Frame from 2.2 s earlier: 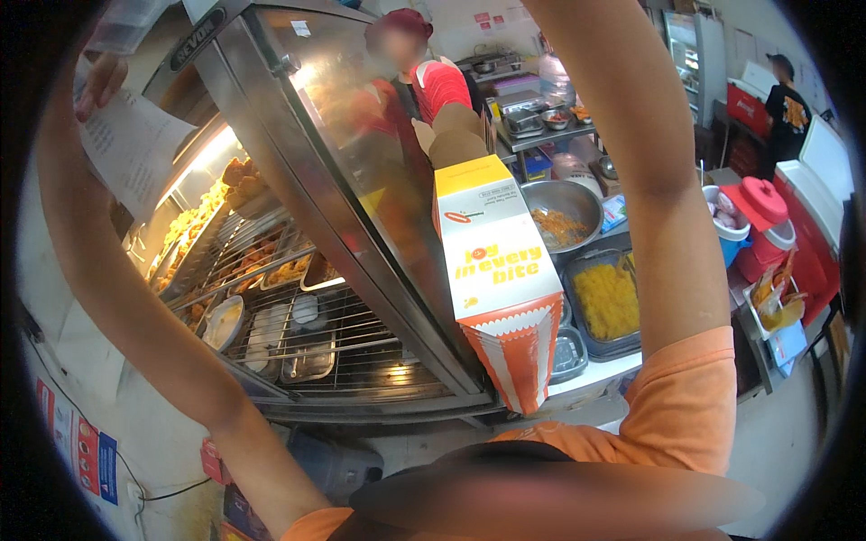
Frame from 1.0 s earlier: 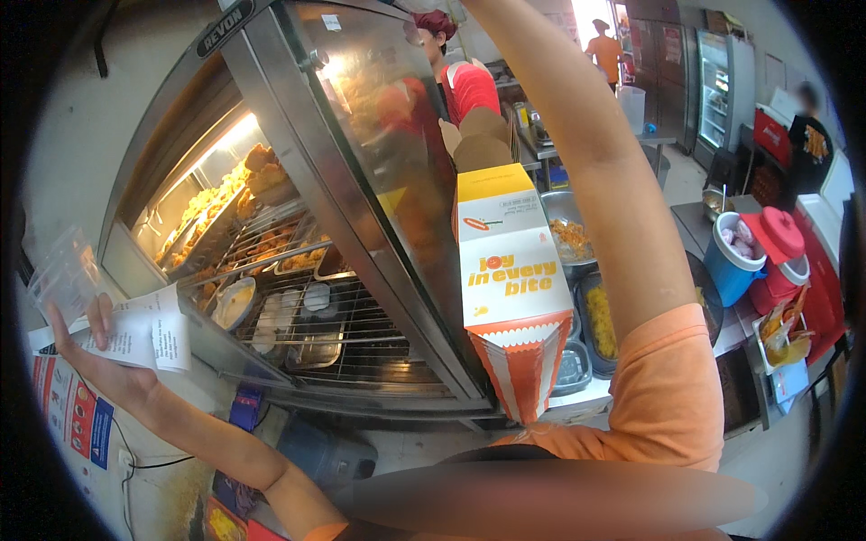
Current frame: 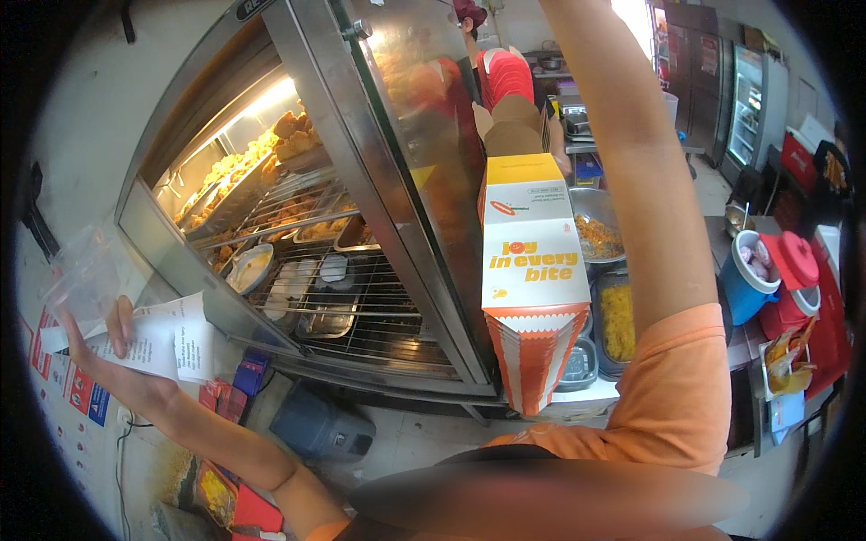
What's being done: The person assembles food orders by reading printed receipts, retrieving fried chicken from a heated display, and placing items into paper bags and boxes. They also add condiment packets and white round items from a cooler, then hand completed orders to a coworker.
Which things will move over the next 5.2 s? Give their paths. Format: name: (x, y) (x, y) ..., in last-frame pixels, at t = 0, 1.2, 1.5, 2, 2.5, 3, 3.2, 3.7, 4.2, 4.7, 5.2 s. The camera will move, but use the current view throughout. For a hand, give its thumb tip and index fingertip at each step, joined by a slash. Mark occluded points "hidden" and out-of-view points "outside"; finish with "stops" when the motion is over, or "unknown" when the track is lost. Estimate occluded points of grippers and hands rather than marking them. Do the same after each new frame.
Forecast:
bunch of printed receipts: (162, 338) (279, 383) (416, 453) (622, 336) (639, 305) (639, 310) (638, 309) (632, 322) (621, 331) (643, 338) (698, 342)
clear plastic container: (87, 275) (210, 338) (378, 451) (646, 305) (655, 298) (657, 297) (655, 297) (649, 310) (662, 299) stops
clear plastic container: hidden hidden hidden (652, 299) (664, 291) (668, 289) (668, 287) (658, 274) stops
clear plastic lid: hidden hidden (724, 216) (685, 286) (685, 282) (688, 277) (687, 276) (689, 297) (687, 283) stops
left hand: (69, 316)/(80, 283) (191, 346)/(183, 304) (384, 389)/(350, 364) (641, 327)/(616, 305) (656, 318)/(631, 301) (658, 320)/(632, 300) (657, 320)/(632, 300) (649, 335)/(627, 309) (641, 339)/(616, 311) (624, 310)/(630, 295) (695, 306)/(701, 301)

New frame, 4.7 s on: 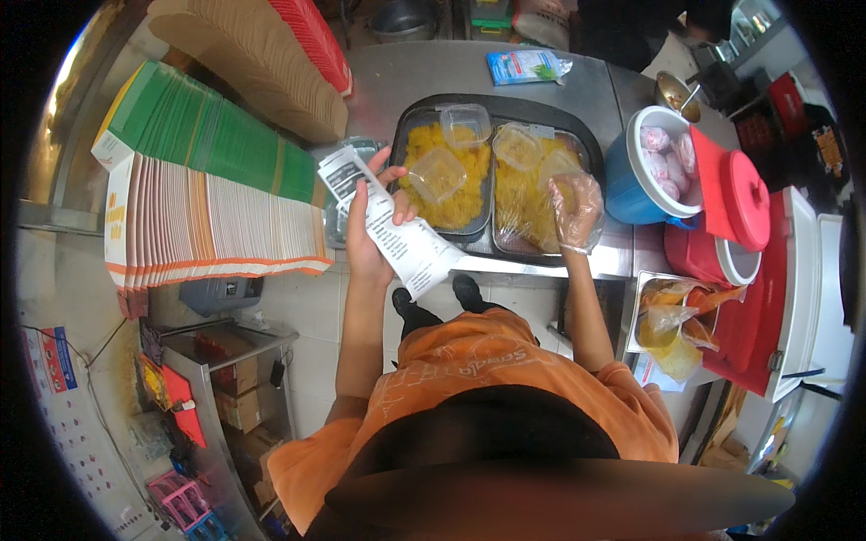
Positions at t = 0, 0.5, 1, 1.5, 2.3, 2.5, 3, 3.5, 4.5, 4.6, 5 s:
bunch of printed receipts: (387, 223) (446, 264) (536, 370) (615, 471) (664, 521) (693, 503) (744, 467) (766, 422) (788, 398) (778, 397) (732, 366)
left hand: (348, 185)/(380, 159) (432, 212)/(480, 197) (555, 338)/(569, 325) (651, 457)/(663, 446) (688, 520)/(687, 518) (716, 503)/(714, 503) (758, 465)/(756, 462) (787, 413)/(787, 410) (796, 399)/(802, 370) (784, 400)/(792, 370) (737, 353)/(736, 330)
right hand: (553, 186)/(561, 180) (518, 304)/(515, 291) (564, 402)/(570, 404) (625, 511)/(632, 505) outside (668, 529)/(670, 528) (730, 498)/(734, 494) (770, 438)/(771, 431) (784, 403)/(802, 388) (814, 341)/(824, 326) (781, 263)/(778, 253)

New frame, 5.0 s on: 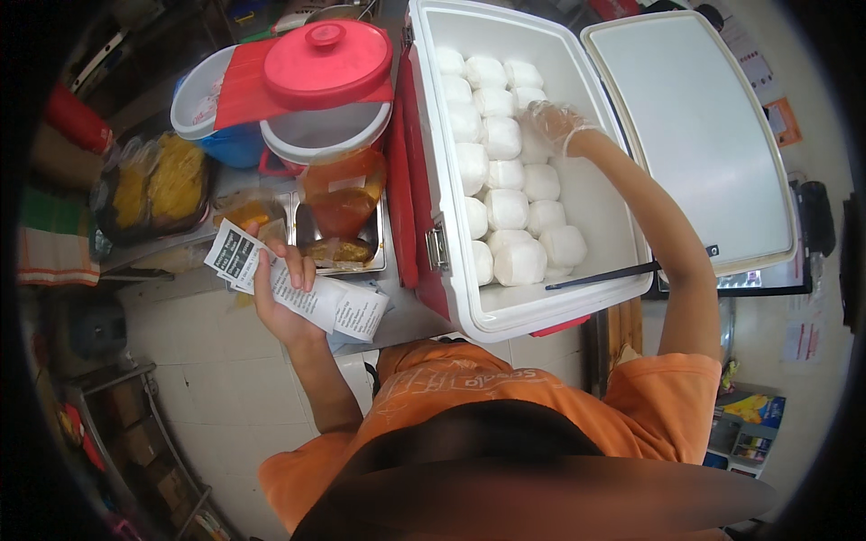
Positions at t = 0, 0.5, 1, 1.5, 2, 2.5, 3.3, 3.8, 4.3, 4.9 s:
bunch of printed receipts: (300, 281) (296, 239) (339, 212) (409, 298) (385, 308) (379, 322) (385, 432) (292, 471) (207, 481) (163, 490)
white wrapped rice ball: (536, 119) (522, 138) (508, 136) (392, 219) (325, 224) (319, 240) (312, 411) (229, 525) (164, 529) hidden
white wrapped rice ball: hidden hidden hidden (403, 136) (358, 153) (345, 184) (333, 440) (223, 510) (169, 511) (111, 497)
white wrapped rice ball: hidden hidden hidden hidden (474, 161) (475, 116) (397, 433) (212, 462) (157, 477) (122, 493)
white wrapped rice ball: hidden hidden hidden hidden hidden (480, 131) (447, 422) (208, 452) (150, 471) (119, 488)
left hand: (262, 255)/(255, 222) (266, 215)/(263, 186) (334, 189)/(333, 154) (393, 213)/(395, 180) (321, 207)/(343, 182) (316, 223)/(352, 201) (284, 414)/(305, 387) (243, 484)/(234, 462) (197, 507)/(187, 492) (158, 501)/(160, 497)
right hand: (537, 125)/(529, 116) (527, 161)/(525, 116) (505, 158)/(517, 110) (509, 145)/(450, 82) (452, 182)/(487, 161) (460, 135)/(482, 114) (470, 359)/(416, 315) (208, 405)/(211, 400) (151, 457)/(155, 455) (131, 467)/(131, 465)

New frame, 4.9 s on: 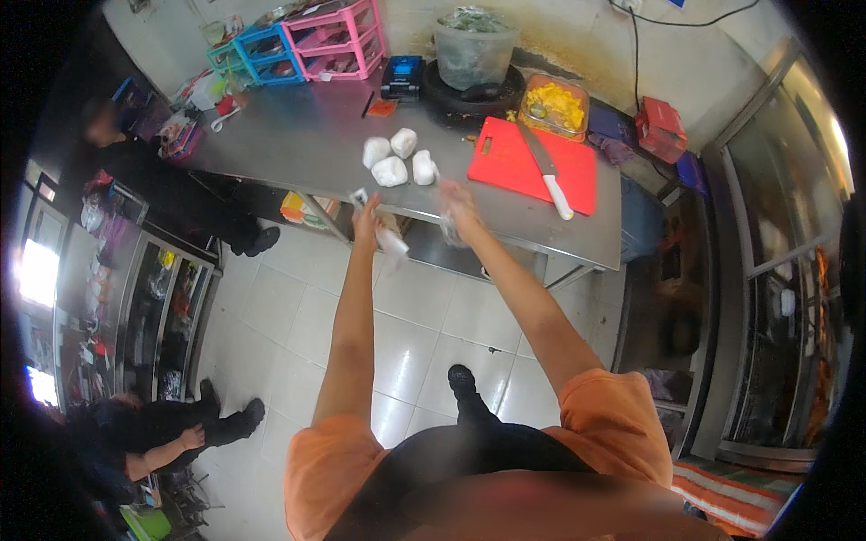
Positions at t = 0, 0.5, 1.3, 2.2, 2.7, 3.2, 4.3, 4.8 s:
bunch of printed receipts: (382, 230) (496, 263) (822, 373) hidden hidden (606, 374) (635, 385) (610, 396)
small clear plastic container: hidden hidden hidden hidden hidden (636, 354) (656, 365) (633, 371)
left hand: (367, 200)/(372, 206) (409, 371)/(409, 378) unknown
right hand: (440, 195)/(442, 187) (626, 428)/(623, 421) unknown

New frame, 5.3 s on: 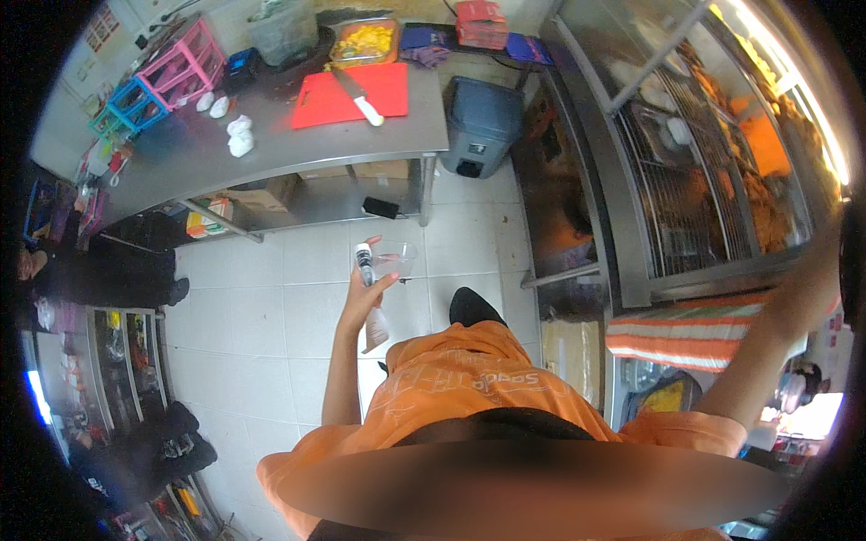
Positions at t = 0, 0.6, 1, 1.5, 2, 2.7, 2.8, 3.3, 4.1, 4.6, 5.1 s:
bunch of printed receipts: (369, 291) (304, 197) (315, 115) (335, 80) (324, 87) (330, 87) (329, 87) (331, 86) (335, 78) (327, 96) (324, 106)
small clear plastic container: (391, 258) (305, 168) (312, 91) (328, 58) (322, 63) (327, 61) (325, 61) (328, 60) (333, 51) (325, 70) (317, 78)
small metal scoop: hidden (354, 61) (354, 61) (377, 50) (368, 50) (355, 69) (353, 72) (355, 72) (358, 27) (369, 55) (356, 75)
left hand: (397, 276)/(377, 241) (315, 171)/(292, 166) (312, 95)/(312, 100) (329, 57)/(334, 65) (328, 60)/(324, 69) (328, 59)/(328, 69) (328, 58)/(329, 67) (330, 57)/(330, 67) (341, 55)/(326, 56) (335, 73)/(322, 73) (328, 81)/(314, 83)
right hand: (804, 131)/(801, 119) (374, 75)/(378, 74) (368, 54)/(367, 53) (373, 53)/(379, 56) (374, 53)/(376, 53) (367, 65)/(368, 66) (367, 68)/(370, 71) (364, 59)/(363, 65) (371, 28)/(367, 30) (383, 54)/(384, 47) (363, 70)/(366, 70)

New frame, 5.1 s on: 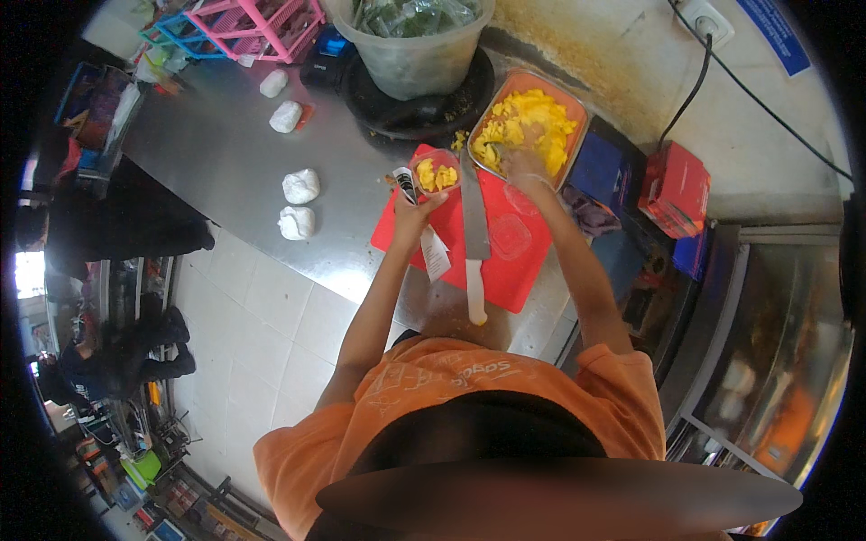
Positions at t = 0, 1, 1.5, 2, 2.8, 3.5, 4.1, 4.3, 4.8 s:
bunch of printed receipts: (425, 233) (457, 219) (427, 243) (417, 267) (380, 316) (367, 259) (480, 345) (560, 401) (590, 434)
small clear plastic container: (434, 173) (467, 156) (436, 186) (439, 247) (395, 347) (343, 251) (372, 244) stops
small clear plastic lid: (510, 237) (510, 237) (514, 236) (456, 227) (411, 303) (346, 223) (375, 246) stops
small metal scoop: (492, 157) (492, 144) (526, 161) (526, 161) (526, 161) hidden hidden hidden hidden
left hand: (447, 195)/(428, 172) (480, 181)/(459, 150) (450, 205)/(427, 175) (454, 242)/(440, 199) (396, 298)/(401, 255) (325, 200)/(339, 196) (474, 313)/(497, 302) (573, 378)/(599, 357) (596, 413)/(642, 395)
right hand: (505, 161)/(508, 158) (508, 179)/(506, 172) (515, 229)/(520, 208) (464, 229)/(463, 194) (434, 291)/(435, 271) (494, 430)/(500, 423) (670, 454)/(680, 454) (710, 431)/(719, 433) (721, 415)/(729, 417)

